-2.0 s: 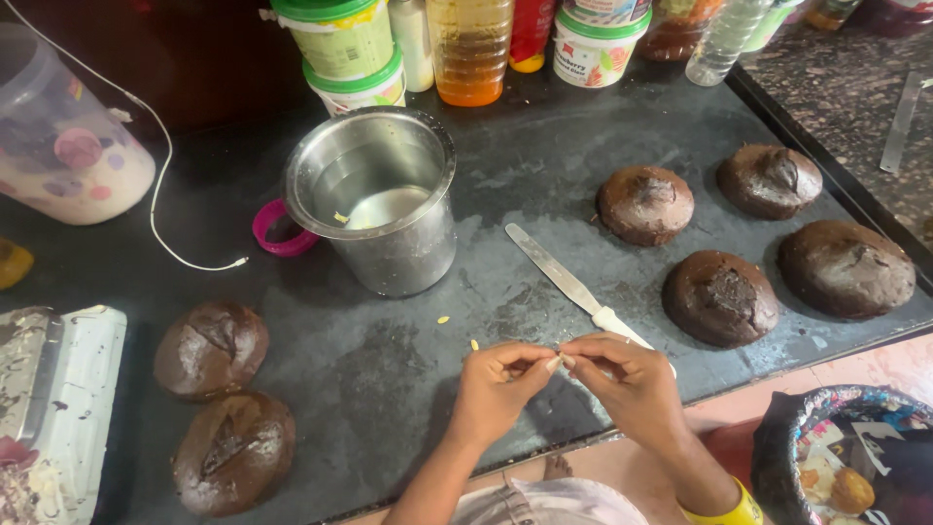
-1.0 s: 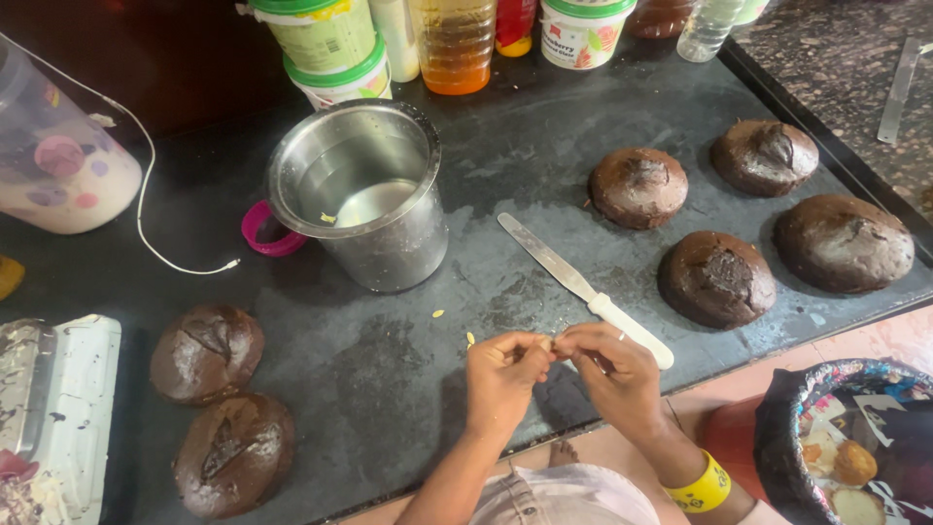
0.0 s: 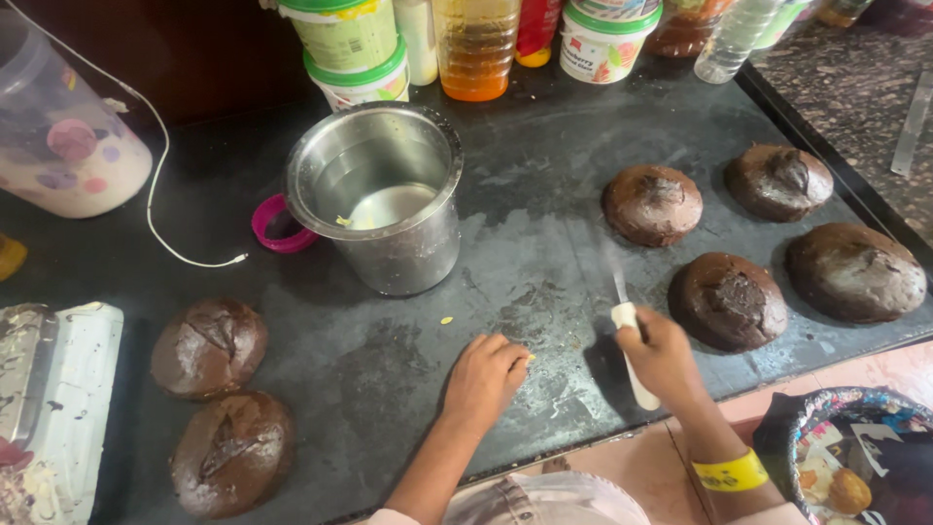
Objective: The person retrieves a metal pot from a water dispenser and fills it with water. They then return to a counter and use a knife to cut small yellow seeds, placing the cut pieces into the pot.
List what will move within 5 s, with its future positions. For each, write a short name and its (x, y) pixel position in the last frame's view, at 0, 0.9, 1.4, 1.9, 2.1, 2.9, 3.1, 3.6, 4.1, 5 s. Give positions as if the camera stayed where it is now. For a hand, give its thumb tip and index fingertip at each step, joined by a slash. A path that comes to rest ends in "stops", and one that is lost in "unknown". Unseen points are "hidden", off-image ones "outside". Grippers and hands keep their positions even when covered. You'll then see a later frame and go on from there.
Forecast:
white-handled palette knife: (621, 296) (657, 286) (652, 282) (679, 267) (639, 278) (647, 278) (690, 233) (594, 288) (600, 308) (600, 308)
small yellow cardamom pod: (531, 357) (545, 364) (544, 367) (546, 362) (546, 362) (545, 362) (545, 362) (557, 354) (562, 359) (554, 359)
left hand: (525, 362)/(525, 356) (539, 370)/(538, 362) (540, 374)/(538, 363) (538, 369)/(534, 362) (539, 373)/(538, 365) (538, 377)/(537, 367) (539, 367)/(534, 363) (546, 362)/(547, 361) stops
right hand: (621, 327)/(624, 313) (565, 303)/(575, 331) (573, 301)/(574, 321) (574, 291)/(577, 320) (564, 297)/(572, 325) (565, 305)/(568, 328) (608, 278)/(610, 303) (612, 327)/(626, 303) (570, 363)/(561, 349) (565, 366)/(555, 351)

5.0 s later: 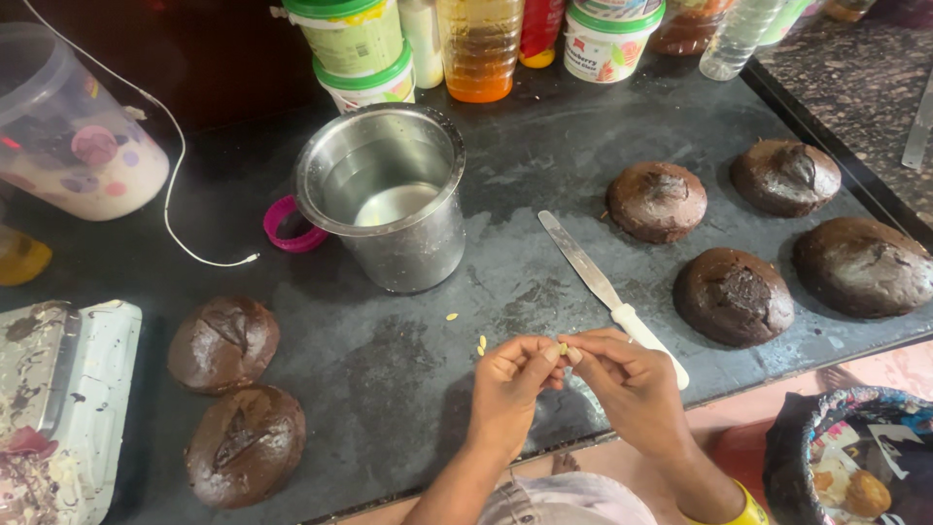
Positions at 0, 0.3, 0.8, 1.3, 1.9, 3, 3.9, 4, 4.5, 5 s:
left hand: (552, 351)/(561, 353) (553, 354)/(561, 358) (561, 356)/(561, 344) (558, 365)/(561, 351) (568, 368)/(566, 352) (563, 361)/(564, 353) (566, 356)/(563, 349) stops
right hand: (574, 357)/(563, 342) (575, 360)/(568, 344) (580, 349)/(572, 339) (579, 363)/(571, 353) (584, 367)/(581, 350) (586, 358)/(579, 355) (585, 348)/(577, 346) stops

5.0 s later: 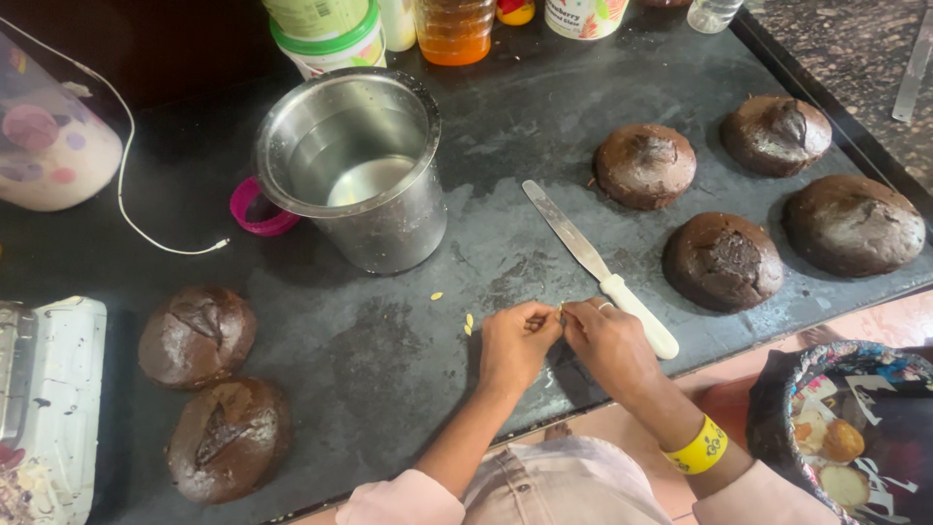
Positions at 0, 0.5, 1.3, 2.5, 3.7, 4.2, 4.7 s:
small yellow cardamom pod: (561, 308) (563, 310) (558, 308) (560, 306) (542, 306) (562, 302) (555, 306)
left hand: (556, 318)/(555, 316) (557, 316)/(557, 312) (554, 312)/(557, 309) (552, 311)/(550, 304) (538, 308)/(541, 304) (552, 315)/(551, 303) (548, 311)/(551, 309)
right hand: (568, 323)/(568, 309) (574, 311)/(566, 313) (569, 307)/(560, 302) (572, 307)/(568, 295) (550, 309)/(545, 295) (568, 300)/(568, 294) (562, 308)/(561, 306)

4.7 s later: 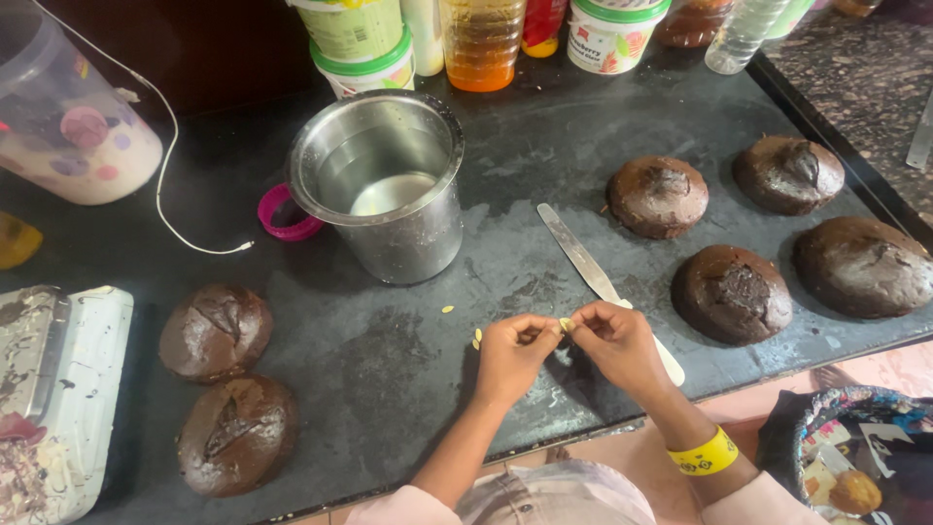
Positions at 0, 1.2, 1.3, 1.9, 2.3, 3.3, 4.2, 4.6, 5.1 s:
white-handled palette knife: (606, 292) (606, 292) (606, 292) (606, 292) (606, 292) (607, 294) (602, 292) (768, 352) (713, 319)
small yellow cardamom pod: (566, 325) (549, 325) (546, 326) (534, 323) (492, 319) (345, 153) stops
small yellow cardamom pod: (478, 334) (478, 334) (478, 334) (478, 334) (478, 334) (478, 334) (506, 340) (520, 343) (519, 345)
left hand: (558, 329)/(561, 328) (542, 335)/(545, 337) (542, 334)/(545, 336) (526, 327)/(535, 325) (483, 314)/(488, 312) (325, 159)/(323, 140) (486, 328)/(484, 309) (518, 343)/(513, 329) (515, 348)/(511, 341)
right hand: (572, 328)/(572, 326) (567, 321)/(559, 315) (555, 325)/(550, 323) (544, 322)/(541, 313) (587, 237)/(599, 231) (645, 343)/(648, 331) (634, 350)/(642, 325) (633, 336)/(643, 327) (576, 320)/(583, 316)

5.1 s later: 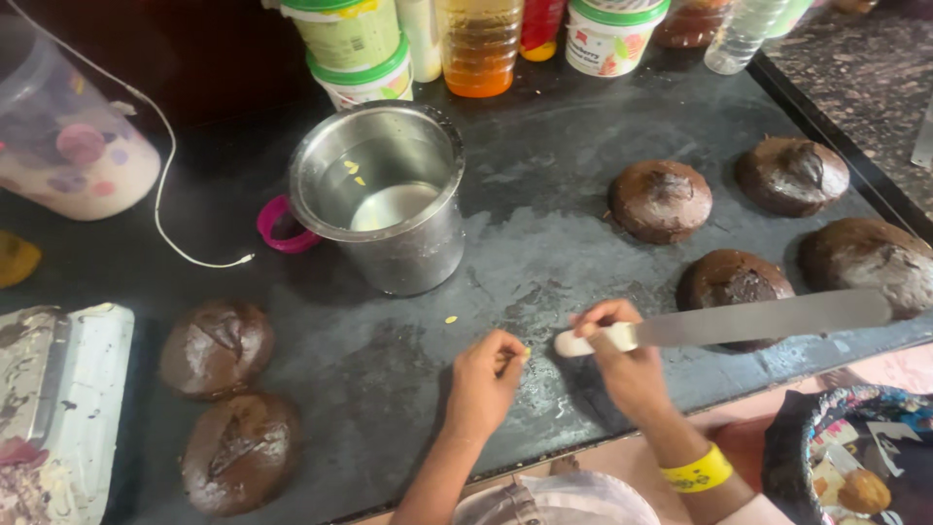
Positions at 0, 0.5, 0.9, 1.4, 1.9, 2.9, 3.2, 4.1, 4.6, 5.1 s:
white-handled palette knife: (722, 324) (690, 284) (683, 285) (736, 281) (716, 278) (714, 272) (658, 275) (670, 271) (695, 246) (622, 283)
small yellow cardamom pod: (526, 353) (555, 361) stops
left hand: (522, 357)/(518, 350) (552, 359)/(537, 343) (547, 361)/(535, 345) (548, 359)/(532, 345) (542, 364)/(526, 352) (544, 363)/(530, 352) (545, 366)/(528, 355) (545, 364)/(528, 353) (544, 356)/(530, 348) (547, 363)/(542, 353)
right hand: (583, 327)/(589, 322) (599, 308)/(597, 330) (593, 307)/(597, 332) (601, 312)/(604, 332) (604, 305)/(603, 332) (595, 311)/(598, 334) (579, 298)/(583, 325) (585, 300)/(587, 329) (599, 286)/(602, 311) (643, 334)/(655, 307)

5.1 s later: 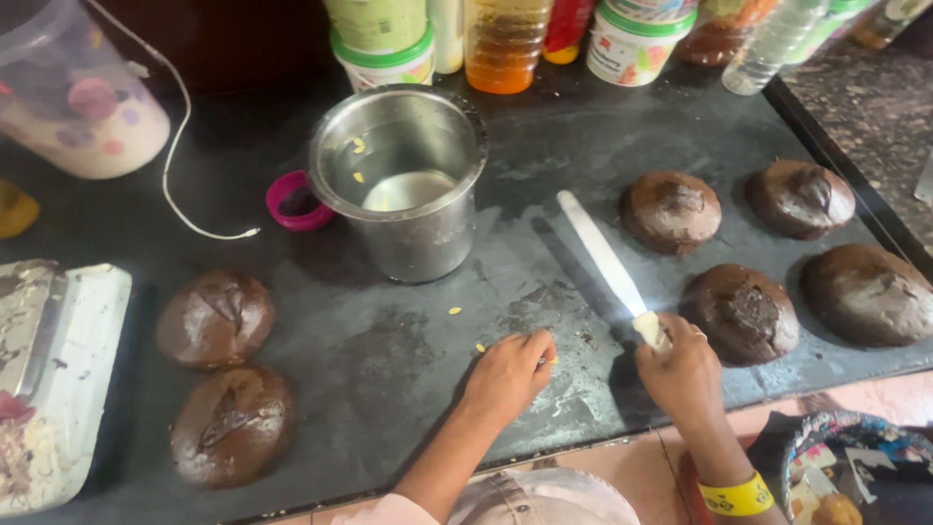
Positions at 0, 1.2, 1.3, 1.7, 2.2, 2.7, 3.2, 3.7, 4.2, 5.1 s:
white-handled palette knife: (627, 292) (617, 315) stops
small yellow cardamom pod: (554, 360) (564, 345) (564, 346) (568, 348) (571, 346) (572, 342) (574, 341) (584, 335) (575, 339) (571, 350)
left hand: (547, 364)/(544, 354) (558, 345)/(531, 337) (559, 345)/(532, 338) (559, 349)/(535, 347) (561, 345)/(536, 345) (567, 343)/(536, 347) (557, 339)/(526, 344) (551, 346)/(544, 339) (569, 344)/(572, 341) (566, 354)/(564, 349)
right hand: (643, 344)/(657, 318) (576, 355)/(574, 341) (576, 355)/(575, 342) (578, 358)/(576, 345) (578, 354)/(579, 344) (587, 341)/(583, 335) (591, 337)/(586, 330) (596, 334)/(592, 326) (589, 340)/(583, 331) (576, 350)/(570, 345)

